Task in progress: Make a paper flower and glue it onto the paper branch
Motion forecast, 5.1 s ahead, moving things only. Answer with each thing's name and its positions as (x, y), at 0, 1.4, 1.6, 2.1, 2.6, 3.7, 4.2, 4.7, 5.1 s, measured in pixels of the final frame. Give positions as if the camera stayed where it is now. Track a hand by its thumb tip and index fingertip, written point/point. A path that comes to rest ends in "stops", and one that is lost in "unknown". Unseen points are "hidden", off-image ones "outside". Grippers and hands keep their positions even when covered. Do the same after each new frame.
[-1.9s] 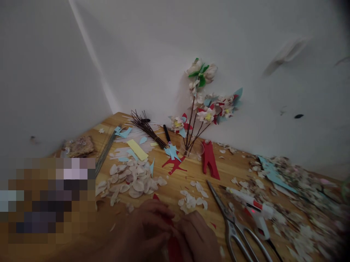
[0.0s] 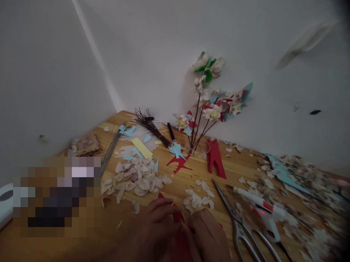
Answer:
white paper flower with yellow center and red leaf: (178, 242) (182, 238) (183, 236) (184, 228) (186, 225) (192, 226) (193, 225) (187, 224) (179, 221)
left hand: (172, 234)/(184, 231) (174, 239)/(189, 225) (176, 237)/(188, 226) (173, 246)/(186, 222) (165, 216)/(171, 191) (173, 218)/(170, 195) (169, 208)/(168, 192) (175, 220)/(175, 199) (172, 214)/(171, 198)
right hand: (187, 224)/(185, 233) (190, 220)/(190, 232) (189, 220)/(190, 231) (188, 215)/(188, 228) (184, 216)/(187, 225) (184, 221)/(181, 220) (188, 218)/(184, 214) unknown

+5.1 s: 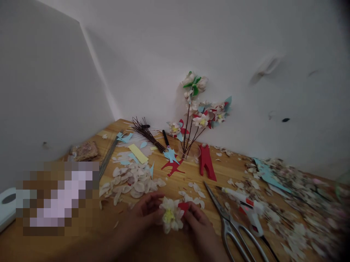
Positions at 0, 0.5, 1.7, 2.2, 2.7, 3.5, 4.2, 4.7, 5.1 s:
white paper flower with yellow center and red leaf: (171, 215) (168, 219) (165, 229) stops
red paper leaf: (156, 199) (156, 199) (156, 199) (156, 199) (156, 199) (158, 201) (160, 204) (158, 207) (156, 207)
left hand: (165, 210)/(164, 197) (160, 214)/(162, 198) (140, 192)/(148, 181) (139, 191)/(150, 186) (141, 194)/(153, 188) (143, 196)/(154, 189) (159, 206)/(156, 200) (157, 201)/(155, 196) (156, 200)/(153, 197)

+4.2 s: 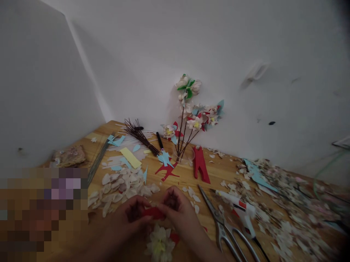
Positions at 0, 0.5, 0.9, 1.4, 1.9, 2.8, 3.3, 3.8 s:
red paper leaf: (154, 213) (151, 217) (149, 217) (140, 217) (134, 223) (138, 226) (143, 215) (149, 213)
left hand: (153, 216)/(149, 209) (150, 211)/(148, 205) (149, 210)/(146, 206) (148, 203)/(149, 201) (148, 199)/(145, 208) (146, 200)/(143, 212) (148, 201)/(144, 210) (152, 209)/(147, 207)
right hand: (158, 206)/(164, 202) (158, 208)/(154, 203) (165, 200)/(167, 198) (157, 206)/(166, 208) (160, 198)/(161, 203) (140, 229)/(148, 200) (177, 206)/(174, 207) (259, 230)/(257, 222)

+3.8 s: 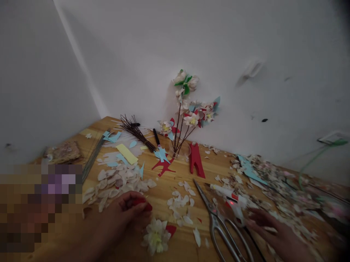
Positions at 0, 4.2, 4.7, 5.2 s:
white and red hot glue gun: (232, 198) (217, 209) (239, 204) (239, 203)
right hand: (249, 220)/(247, 212) (209, 208)/(209, 201) (230, 205)/(230, 207) (202, 230)/(207, 209)

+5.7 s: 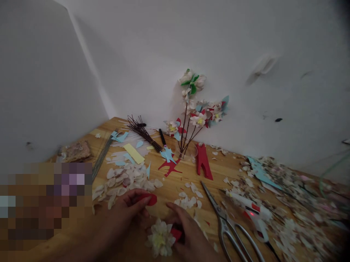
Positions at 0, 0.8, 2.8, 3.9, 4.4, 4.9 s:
white paper flower with yellow center and red leaf: (161, 239) (182, 210) hidden (170, 229) stops
red paper leaf: (148, 199) (147, 199) (156, 218) (153, 219) (153, 219) hidden
left hand: (154, 198)/(149, 196) (153, 196)/(147, 195) (159, 216)/(155, 213) (160, 223)/(158, 219) (161, 224)/(160, 219) (161, 228)/(167, 223)
right hand: (172, 240)/(166, 203) (177, 216)/(192, 192) unknown

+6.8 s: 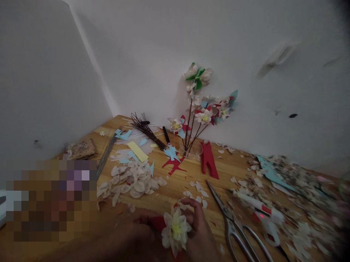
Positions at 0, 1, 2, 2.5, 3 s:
white paper flower with yellow center and red leaf: (176, 230) (188, 210) (181, 215) (181, 220) (179, 223)
red paper leaf: (159, 223) (174, 204) (164, 211) (165, 213) (163, 217)
left hand: (154, 245)/(170, 231) (163, 222)/(168, 208) (176, 224)/(160, 211) (180, 226)/(158, 208) (178, 230)/(157, 207)
right hand: (175, 227)/(181, 204) (177, 220)/(186, 197) (169, 234)/(183, 203) (168, 237)/(183, 207) (167, 236)/(185, 208)

